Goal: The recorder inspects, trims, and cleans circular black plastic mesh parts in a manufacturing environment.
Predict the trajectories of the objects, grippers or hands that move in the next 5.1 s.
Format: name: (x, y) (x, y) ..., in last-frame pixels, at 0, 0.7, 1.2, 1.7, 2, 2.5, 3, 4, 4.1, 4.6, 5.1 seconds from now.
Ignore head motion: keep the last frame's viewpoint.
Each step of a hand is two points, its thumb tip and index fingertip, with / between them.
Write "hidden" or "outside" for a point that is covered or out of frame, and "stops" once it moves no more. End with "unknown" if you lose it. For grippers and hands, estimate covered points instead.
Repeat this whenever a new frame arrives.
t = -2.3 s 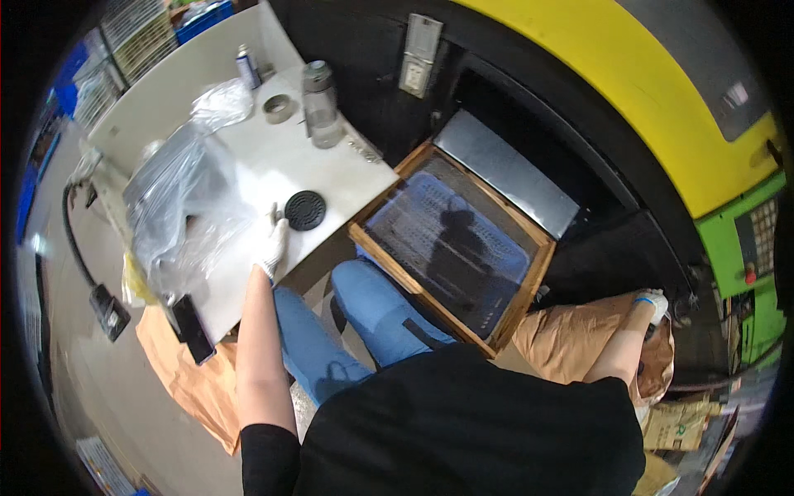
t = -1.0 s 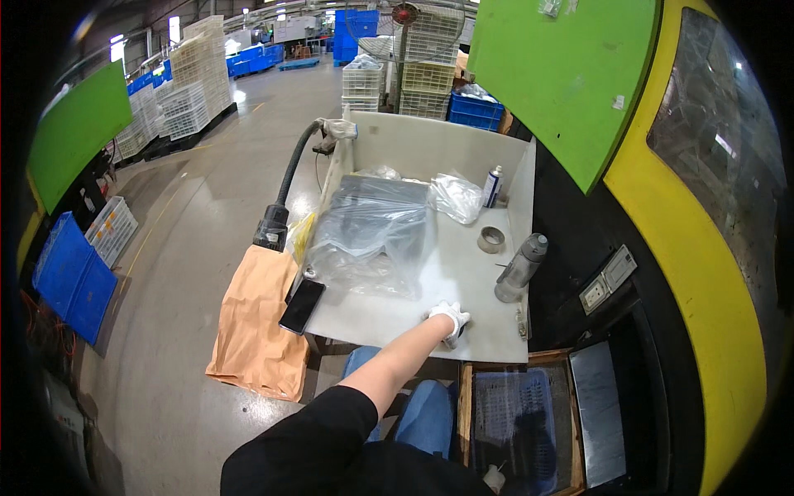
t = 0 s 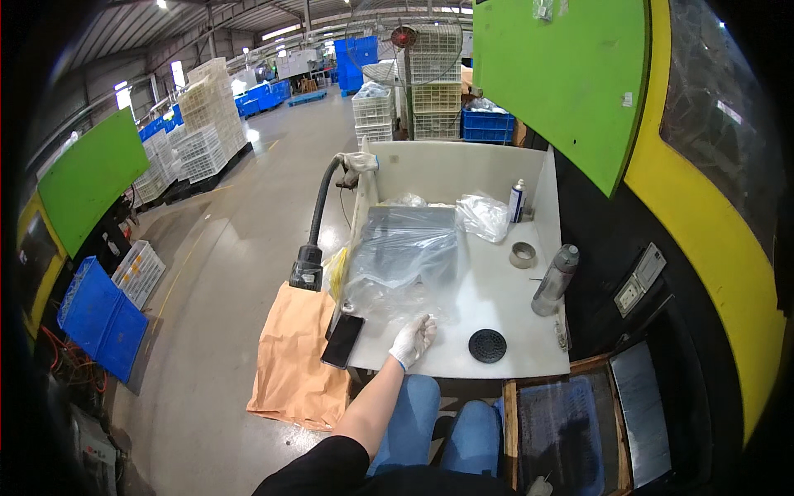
round black plastic mesh disc: hidden hidden hidden hidden hidden hidden hidden (538, 436) (538, 436) (527, 419) (527, 429)
round black plastic mesh disc: hidden hidden hidden hidden hidden hidden hidden (592, 457) (596, 450) (537, 421) (587, 407)
small metal trimming knife: hidden (547, 479) (546, 479) (546, 481) (563, 486) (592, 495) outside hidden hidden (560, 444) (581, 426)
left hand: (422, 318)/(428, 319) (425, 319)/(429, 319) (423, 320)/(429, 318) (422, 318)/(428, 319) (421, 318)/(425, 321) (413, 315)/(421, 313) (412, 314)/(419, 312) (531, 402)/(539, 394) (537, 409)/(550, 410) (528, 399)/(536, 401) (523, 420)/(527, 416)
right hand: (540, 474)/(536, 483) (539, 479)/(535, 484) (540, 479)/(535, 484) (540, 479)/(533, 485) (555, 478)/(550, 478) (594, 484)/(580, 491) (580, 484)/(568, 493) (546, 440)/(560, 432) (542, 440)/(560, 429) (575, 421)/(544, 418) (565, 418)/(551, 418)

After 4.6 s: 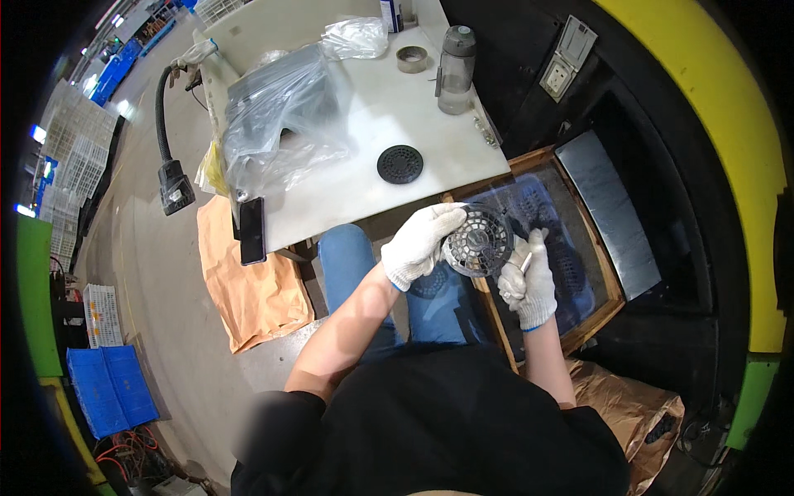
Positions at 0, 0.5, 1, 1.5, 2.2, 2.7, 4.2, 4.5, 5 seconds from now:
round black plastic mesh disc: (473, 241) (480, 252) (454, 224) (453, 225) (443, 256) (441, 263) (439, 195) (415, 208) (377, 190)
round black plastic mesh disc: (489, 238) (545, 212) (495, 228) (478, 254) hidden hidden hidden (436, 286) (414, 260)
small metal trimming knife: (526, 262) (544, 236) hidden hidden (480, 264) (480, 240) hidden (445, 227) (460, 215)
left hand: (464, 214)/(476, 214) (469, 242)/(473, 235) (445, 211)/(453, 196) (438, 211)/(449, 201) (438, 234)/(446, 203) (428, 226)/(442, 226) (444, 227)/(444, 224) (416, 225)/(439, 233) (387, 211)/(405, 214)
right hand: (535, 231)/(496, 233) (521, 229)/(504, 231) (498, 253)/(498, 266) (547, 231)/(567, 223) (461, 263)/(468, 249) (494, 219)/(492, 212) (446, 231)/(456, 229) (427, 242)/(428, 249) (436, 214)/(421, 219)

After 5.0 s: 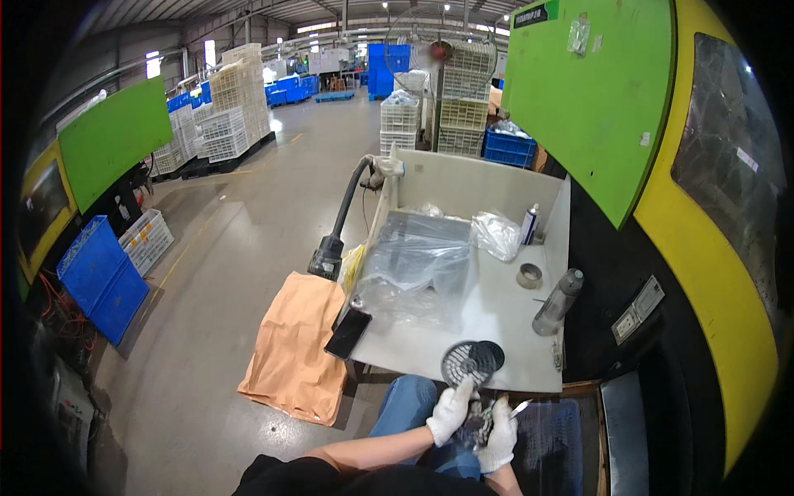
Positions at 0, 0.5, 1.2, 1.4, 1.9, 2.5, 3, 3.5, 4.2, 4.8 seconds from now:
round black plastic mesh disc: (468, 366) (461, 371) (448, 367) (462, 392) (453, 436) (458, 439) (472, 436) (471, 437) (486, 358) (485, 355)
round black plastic mesh disc: (475, 424) (473, 415) (486, 355) (486, 356) (486, 356) (486, 356) (486, 356) (486, 356) hidden hidden
left hand: (468, 384)/(476, 392) (465, 389)/(467, 402) (453, 384)/(458, 394) (456, 408)/(449, 415) (472, 410)/(478, 401) (474, 407)/(487, 402) (486, 404)/(498, 399) (477, 407)/(491, 401) (474, 376)/(484, 334) (454, 355)/(452, 336)
right hand: (503, 401)/(490, 400) (487, 399)/(486, 403) (496, 353)/(507, 352) (497, 357)/(513, 357) (462, 413)/(466, 416) (475, 412)/(469, 421) (493, 405)/(483, 409) (487, 407)/(475, 413) (496, 361)/(508, 357) (519, 393)/(528, 387)

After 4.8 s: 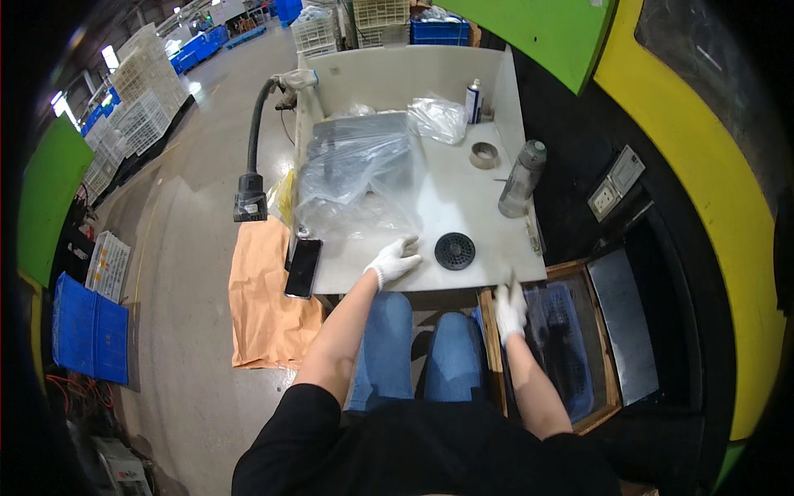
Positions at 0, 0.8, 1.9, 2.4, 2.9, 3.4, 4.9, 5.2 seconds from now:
left hand: (420, 258)/(414, 238) (384, 251)/(384, 258) stops
right hand: (502, 285)/(510, 277) (527, 393)/(519, 399) stops

